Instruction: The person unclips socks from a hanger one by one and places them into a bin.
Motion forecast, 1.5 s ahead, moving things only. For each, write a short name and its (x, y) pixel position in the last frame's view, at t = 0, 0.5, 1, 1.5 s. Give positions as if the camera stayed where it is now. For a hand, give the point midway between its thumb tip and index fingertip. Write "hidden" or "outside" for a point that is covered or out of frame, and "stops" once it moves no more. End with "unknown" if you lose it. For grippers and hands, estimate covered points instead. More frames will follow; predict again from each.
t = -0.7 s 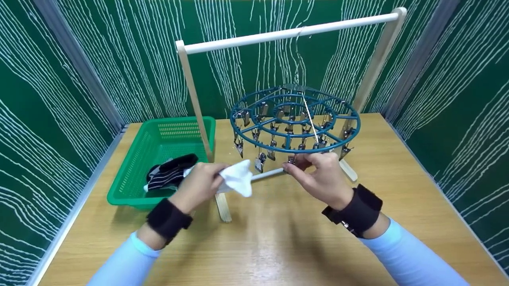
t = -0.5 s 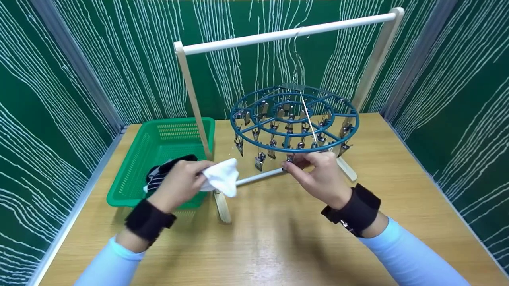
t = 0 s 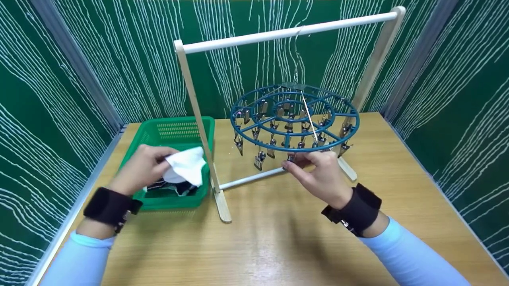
white sock: (185, 166) (172, 148) (176, 150) (186, 163)
left hand: (190, 157) (176, 139) (177, 144) (185, 162)

